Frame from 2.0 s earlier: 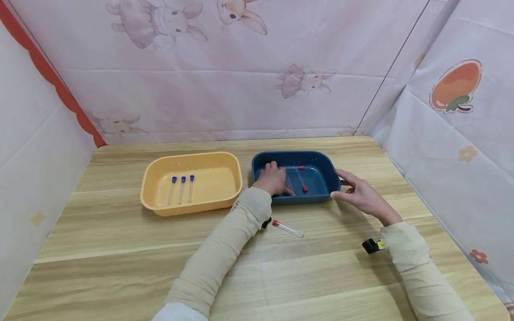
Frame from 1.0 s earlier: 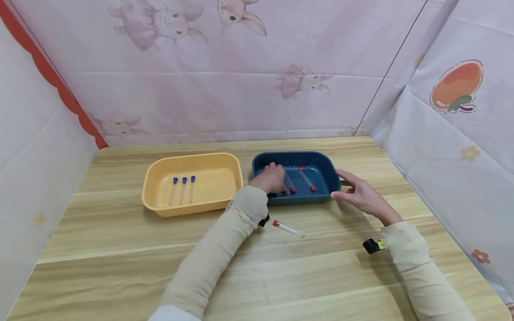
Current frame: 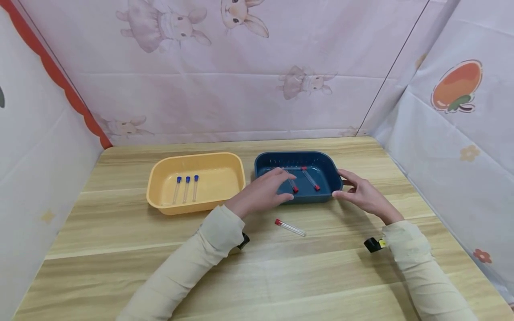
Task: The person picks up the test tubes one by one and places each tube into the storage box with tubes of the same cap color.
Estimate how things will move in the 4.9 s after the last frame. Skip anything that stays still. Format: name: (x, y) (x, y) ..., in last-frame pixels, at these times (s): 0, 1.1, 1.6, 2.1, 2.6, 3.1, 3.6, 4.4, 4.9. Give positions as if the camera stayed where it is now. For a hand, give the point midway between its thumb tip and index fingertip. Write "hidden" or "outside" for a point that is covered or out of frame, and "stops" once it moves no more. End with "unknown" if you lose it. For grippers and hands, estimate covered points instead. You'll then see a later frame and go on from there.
red-capped clear test tube: (290, 228) (290, 228) (291, 228) (291, 232) (291, 233) (293, 240) stops
left hand: (292, 188) (287, 222) (286, 224) (283, 231) (283, 236) (289, 243) stops

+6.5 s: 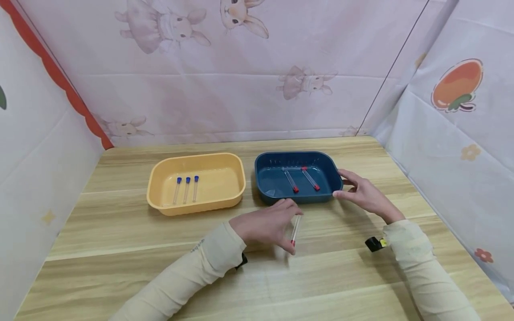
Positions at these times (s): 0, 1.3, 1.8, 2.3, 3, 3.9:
red-capped clear test tube: (296, 231) (290, 176) (289, 179) (290, 183) stops
left hand: (297, 232) (290, 176) (288, 178) (287, 187) (289, 183) (286, 181)

